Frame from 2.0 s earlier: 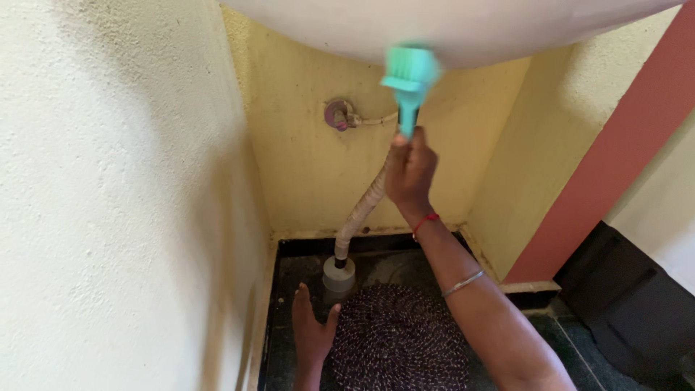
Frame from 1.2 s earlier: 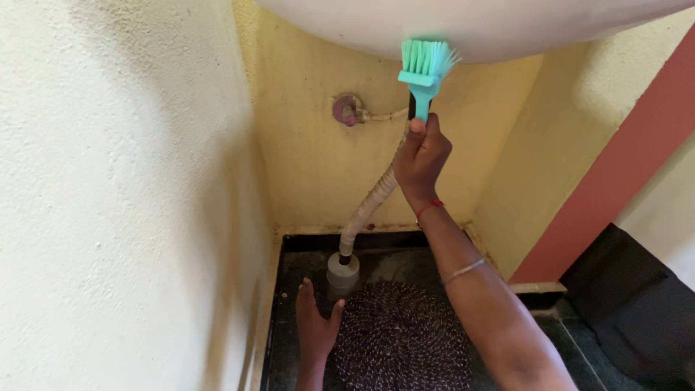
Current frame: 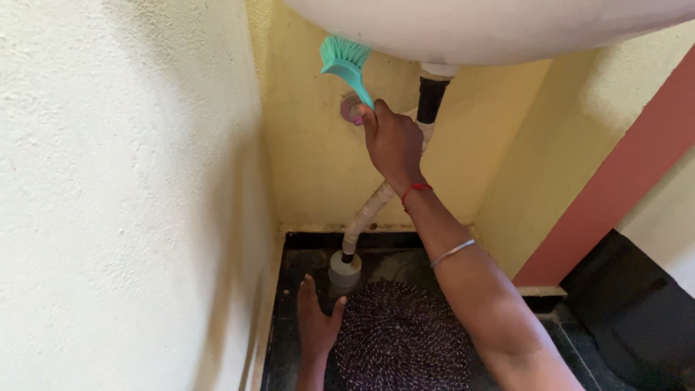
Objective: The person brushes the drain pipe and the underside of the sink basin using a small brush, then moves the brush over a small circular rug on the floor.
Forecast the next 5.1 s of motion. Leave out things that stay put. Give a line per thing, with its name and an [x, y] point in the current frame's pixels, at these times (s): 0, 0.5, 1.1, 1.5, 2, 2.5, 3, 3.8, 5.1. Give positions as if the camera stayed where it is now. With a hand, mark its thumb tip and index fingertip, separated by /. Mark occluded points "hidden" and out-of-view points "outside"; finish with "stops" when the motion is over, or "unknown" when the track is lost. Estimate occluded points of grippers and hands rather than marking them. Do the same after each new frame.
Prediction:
small teal scrub brush: [352, 76] [409, 74] [363, 73] [371, 55] [327, 53] [359, 30] [344, 59] [350, 60] [378, 83]
right hand: [360, 109]/[373, 123] [399, 106]/[406, 124] [373, 106]/[382, 117] [369, 92]/[382, 110] [343, 82]/[363, 104] [360, 70]/[380, 84] [357, 91]/[374, 107] [355, 93]/[371, 110] [384, 112]/[390, 125]

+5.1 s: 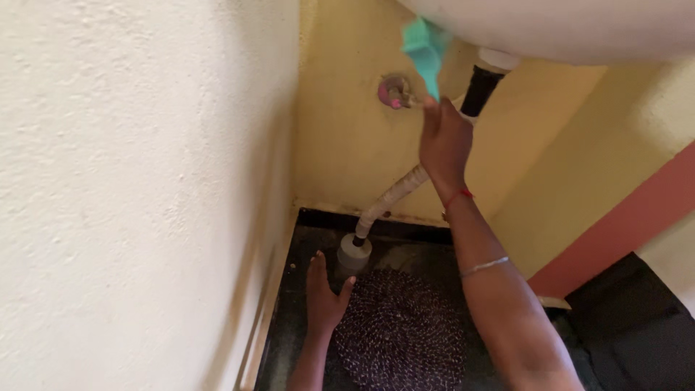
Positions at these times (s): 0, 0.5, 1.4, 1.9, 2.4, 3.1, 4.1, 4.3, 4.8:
small teal scrub brush: [428, 67] [441, 269] [433, 297] [430, 299] [425, 303] [419, 310] [416, 305] stops
left hand: [353, 278]/[321, 252] [357, 287]/[325, 258] [400, 342]/[381, 303] [402, 338]/[383, 298] [403, 336]/[383, 298] [389, 330]/[386, 333] [376, 303]/[370, 303] [360, 295]/[356, 294] [353, 294]/[344, 283]
right hand: [429, 100]/[432, 114] [453, 291]/[453, 301] [434, 329]/[433, 317] [435, 329]/[434, 315] [432, 329]/[433, 318] [430, 330]/[432, 317] [437, 334]/[434, 336] [430, 337]/[429, 339] [429, 339]/[421, 326]

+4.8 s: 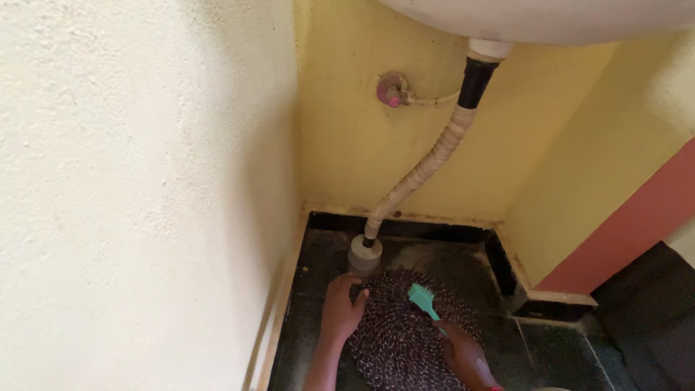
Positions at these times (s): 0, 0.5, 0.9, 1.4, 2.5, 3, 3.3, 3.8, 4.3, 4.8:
small teal scrub brush: [429, 308] [418, 226] [425, 119] [445, 83] [510, 75] [512, 77] [559, 93] [565, 92] [538, 88] [510, 82]
left hand: [365, 293]/[356, 282] [365, 285]/[342, 261] [365, 281]/[338, 258] [363, 283]/[336, 259] [354, 282]/[330, 267] [352, 282]/[326, 267] [355, 282]/[329, 265] [355, 282]/[329, 266] [355, 282]/[329, 266] [362, 285]/[338, 260]
right hand: [447, 339]/[438, 326] [432, 262]/[430, 251] [433, 161]/[438, 148] [469, 134]/[469, 129] [563, 119]/[564, 121] [560, 120]/[560, 125] [595, 134]/[593, 138] [592, 133]/[591, 133] [565, 125]/[564, 126] [541, 120]/[543, 119]

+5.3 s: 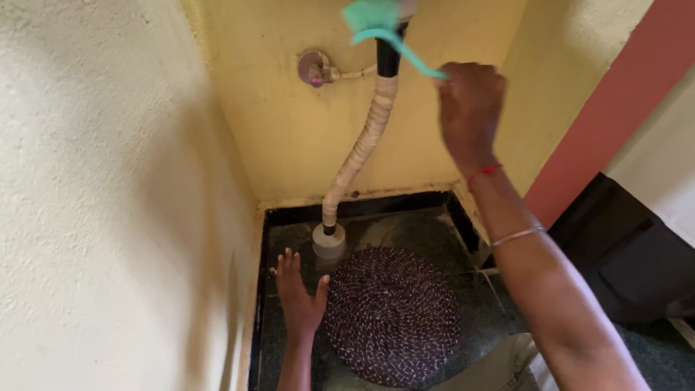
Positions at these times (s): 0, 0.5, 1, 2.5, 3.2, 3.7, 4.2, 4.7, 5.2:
small teal scrub brush: [395, 41] [363, 32] [403, 38] [376, 240] [367, 102] [394, 25] [387, 27] [391, 31] [406, 24]
left hand: [325, 275]/[295, 253] [326, 277]/[294, 255] [327, 277]/[294, 255] [384, 289]/[380, 272] [358, 157]/[350, 145] [356, 73]/[356, 60] [345, 77]/[351, 57] [348, 74]/[359, 43] [365, 67]/[381, 32]
right hand: [436, 81]/[441, 76] [416, 70]/[420, 60] [450, 68]/[451, 62] [397, 282]/[384, 288] [393, 277]/[386, 276] [421, 256]/[419, 239] [436, 234]/[464, 193] [426, 232]/[452, 191] [426, 231]/[441, 198]

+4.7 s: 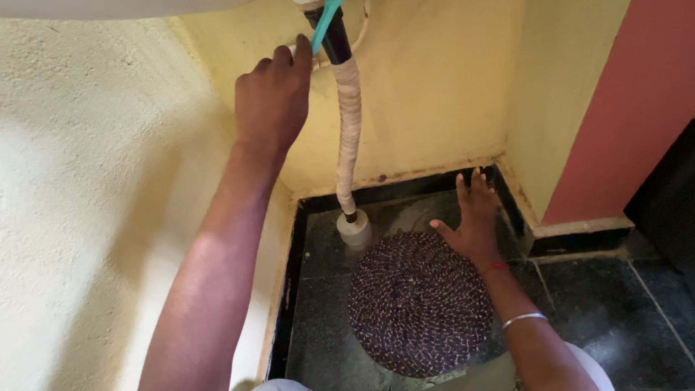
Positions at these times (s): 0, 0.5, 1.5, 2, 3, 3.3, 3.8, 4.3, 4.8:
small teal scrub brush: [327, 15] [341, 4] [318, 19] [306, 28] [347, 23] [366, 18] [394, 8] outside outside
left hand: [291, 72]/[294, 37] [308, 60]/[315, 20] [286, 73]/[290, 39] [280, 81]/[282, 46] [320, 70]/[320, 32] [342, 53]/[341, 13] [366, 45]/[368, 10] [372, 33]/[368, 12] [408, 20]/outside
right hand: [430, 221]/[461, 174] [436, 219]/[456, 181] [440, 217]/[469, 181] [467, 199]/[482, 181] [458, 214]/[467, 209] [462, 214]/[470, 211] [458, 215]/[466, 216] [458, 216]/[464, 218] [455, 218]/[461, 221]

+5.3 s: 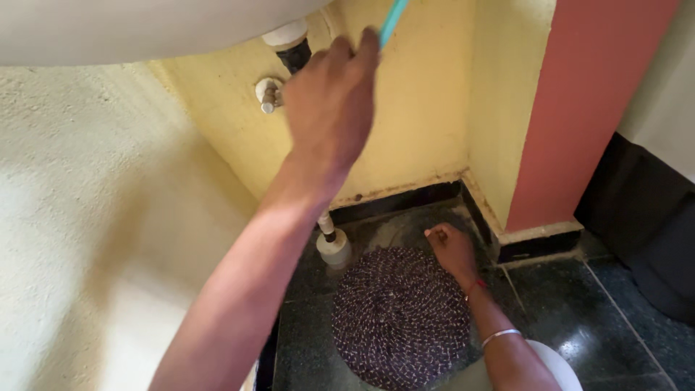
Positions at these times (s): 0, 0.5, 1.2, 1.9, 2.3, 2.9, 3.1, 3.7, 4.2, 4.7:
small teal scrub brush: [395, 15] [377, 16] [403, 9] [356, 35] [385, 22] [377, 23] [401, 10] [407, 15] [385, 24] [372, 29]
left hand: [367, 51]/[366, 25] [356, 82]/[352, 57] [384, 66]/[379, 56] [357, 95]/[353, 81] [379, 87]/[376, 71] [370, 83]/[368, 68] [388, 68]/[384, 54] [396, 66]/[391, 53] [376, 79]/[372, 69] [363, 83]/[358, 73]

